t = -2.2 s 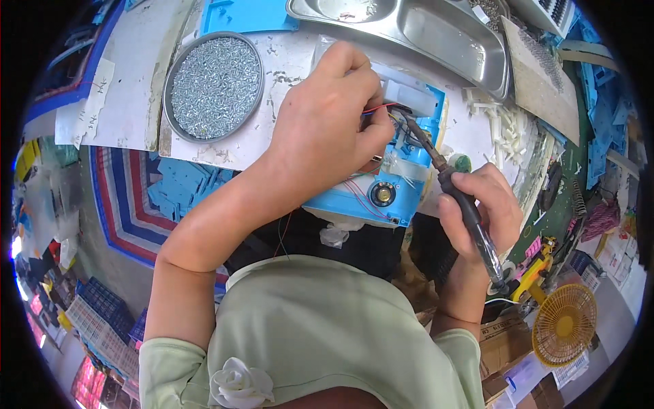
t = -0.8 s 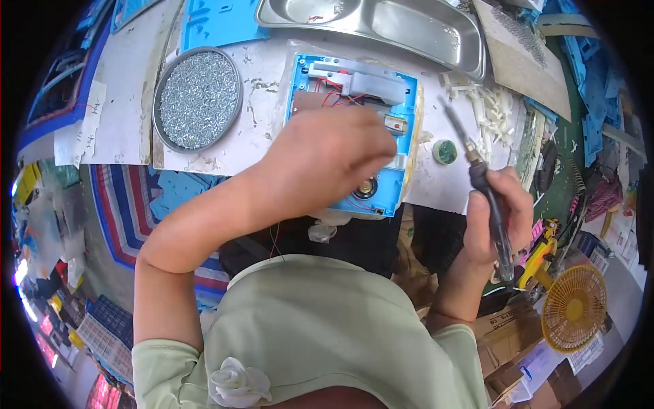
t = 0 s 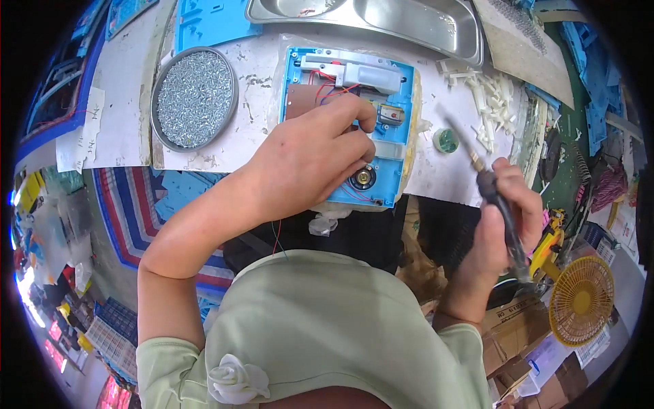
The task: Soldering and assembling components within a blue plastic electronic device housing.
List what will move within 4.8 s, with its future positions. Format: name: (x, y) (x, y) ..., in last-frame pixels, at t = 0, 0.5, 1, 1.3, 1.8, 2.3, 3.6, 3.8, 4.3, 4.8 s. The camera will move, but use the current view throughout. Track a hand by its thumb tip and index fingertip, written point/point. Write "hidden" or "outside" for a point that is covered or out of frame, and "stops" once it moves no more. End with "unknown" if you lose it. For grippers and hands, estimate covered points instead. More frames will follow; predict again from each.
soldering iron: (493, 194) (449, 208) (446, 201) (459, 206) (453, 204) (446, 202) (571, 269) (584, 272) (586, 176) (586, 176)
left hand: (353, 161)/(360, 153) (346, 164)/(352, 150) (348, 165)/(355, 151) (346, 164)/(353, 152) (352, 163)/(358, 154) (352, 164)/(358, 156) (303, 146)/(321, 136) (306, 140)/(322, 133) (322, 135)/(336, 118) (323, 132)/(341, 116)
right hand: (480, 209)/(503, 179) (439, 220)/(438, 194) (436, 212)/(436, 184) (452, 218)/(456, 189) (445, 217)/(446, 187) (437, 211)/(439, 184) (574, 259)/(577, 255) (589, 251)/(590, 246) (523, 173)/(529, 158) (395, 119)/(417, 123)

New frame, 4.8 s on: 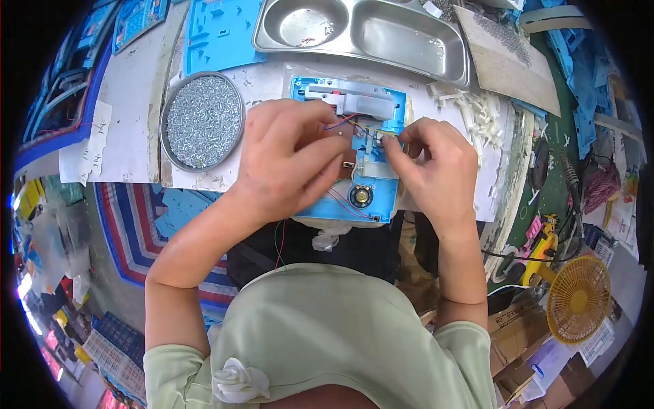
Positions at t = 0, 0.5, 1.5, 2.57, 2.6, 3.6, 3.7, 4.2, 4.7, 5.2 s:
blue plastic back cover: hidden hidden hidden hidden hidden (563, 55) (567, 60) hidden (312, 32) (363, 144)
left hand: (324, 155)/(341, 141) (333, 155)/(355, 137) (344, 159)/(353, 143) (349, 148)/(364, 134) (347, 148)/(362, 133) (349, 165)/(367, 137) (351, 171)/(368, 142) (317, 108)/(328, 86) (220, 12)/(263, 33) (334, 176)/(323, 95)
right hand: (390, 141)/(410, 145) (397, 139)/(411, 140) (391, 140)/(405, 144) (428, 152)/(427, 136) (420, 156)/(421, 141) (543, 53)/(541, 43) (547, 48)/(547, 36) (619, 156)/(631, 155) (520, 80)/(491, 33) (401, 192)/(421, 154)

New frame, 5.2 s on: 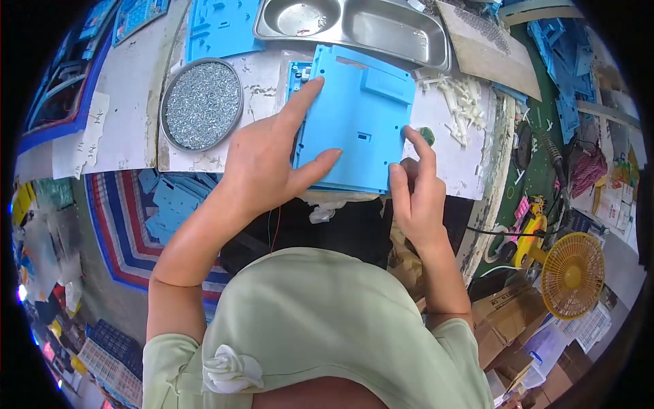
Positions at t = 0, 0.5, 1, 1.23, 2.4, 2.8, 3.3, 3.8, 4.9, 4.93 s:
blue device housing with speaker and gray mechanism: (299, 82) (336, 129) stops
blue plastic back cover: (355, 121) (338, 124) stops
left hand: (328, 150)/(318, 75) (310, 155)/(289, 97) (243, 133)/(246, 117) (207, 119)/(202, 116) (269, 110)/(261, 117) (306, 78)/(280, 85) (290, 89)/(263, 98) (201, 112)/(195, 110) (290, 127)/(292, 117) (306, 136)/(307, 126)
right hand: (391, 167)/(408, 131) (376, 157)/(382, 119) (381, 165)/(376, 118) (377, 143)/(369, 114) (252, 37)/(254, 33) (429, 87)/(423, 77) (388, 78)/(386, 71) (247, 87)/(243, 83) (385, 127)/(386, 122) (385, 128)/(386, 122)

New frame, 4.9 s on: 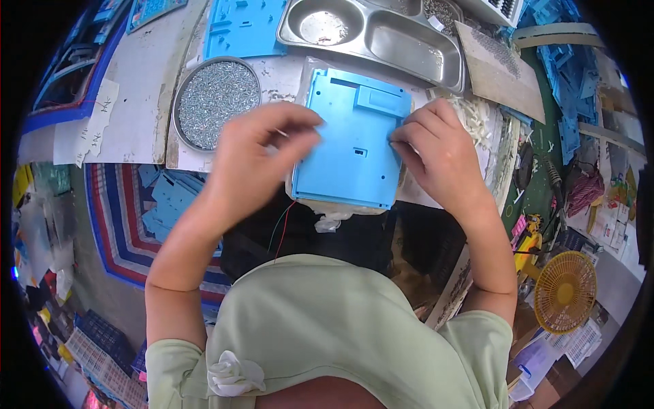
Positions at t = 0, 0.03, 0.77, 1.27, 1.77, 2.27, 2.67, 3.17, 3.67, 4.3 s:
gray electric screwdriver: hidden hidden hidden outside (544, 211) (544, 232) (552, 236) (518, 273) (488, 286) (522, 203)
left hand: (310, 137)/(312, 127) (325, 148)/(327, 138) (266, 118)/(263, 98) (213, 98)/(203, 100) (334, 183)/(330, 171) (346, 197)/(339, 177) (338, 186)/(335, 175) (329, 157)/(323, 153) (342, 165)/(347, 154) (345, 170)/(348, 160)
right hand: (400, 145)/(402, 140) (400, 146)/(402, 140) (487, 50)/(490, 36) unknown

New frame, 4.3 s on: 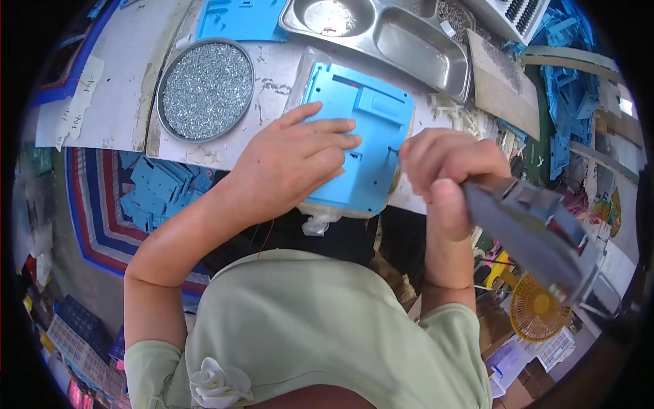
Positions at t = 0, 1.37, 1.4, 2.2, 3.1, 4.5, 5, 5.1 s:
blue device housing with speaker and gray mechanism: (355, 141) (336, 139) stops
blue plastic back cover: (356, 138) (336, 134) stops
gray electric screwdriver: (516, 225) (515, 207) (514, 205) (448, 7) (438, 160) (368, 300) (358, 307) (371, 285)
left hand: (337, 171)/(342, 161) (319, 165)/(318, 155) (318, 165)/(317, 155) (271, 126)/(263, 125) (288, 146)/(285, 138) (293, 195)/(284, 184) (236, 157)/(244, 117) (246, 133)/(263, 105)
right hand: (433, 192)/(449, 182) (492, 279)/(467, 172) (490, 278)/(462, 171) (345, 6)/(356, 10) (389, 229)/(340, 99) (336, 319)/(319, 232) (236, 260)/(270, 232) (258, 264)/(284, 218)

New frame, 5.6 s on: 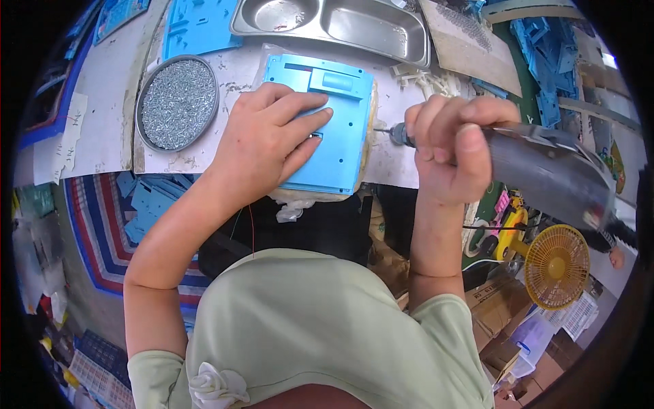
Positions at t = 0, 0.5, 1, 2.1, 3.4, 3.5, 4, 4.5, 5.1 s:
gray electric screwdriver: (521, 164) (524, 159) (491, 184) (536, 85) hidden hidden (494, 2) stops
blue device housing with black mechanism: (123, 15) (123, 15) (123, 15) (123, 15) (309, 125) (306, 125) (304, 133) (302, 128) (295, 122)
left hand: (305, 142)/(326, 114) (305, 139)/(326, 113) (307, 138)/(326, 112) (124, 60)/(95, 66) (271, 131)/(272, 86) (299, 192)/(310, 162) (305, 196)/(322, 167) (312, 191)/(330, 151) (317, 198)/(319, 183)
right hand: (466, 138)/(476, 107) (470, 123)/(467, 79) (401, 151)/(417, 131) (502, 68)/(489, 24) (361, 115)/(369, 100) (358, 121)/(373, 107) (372, 176)/(368, 163) (367, 199)/(349, 185) (331, 173)/(353, 105)

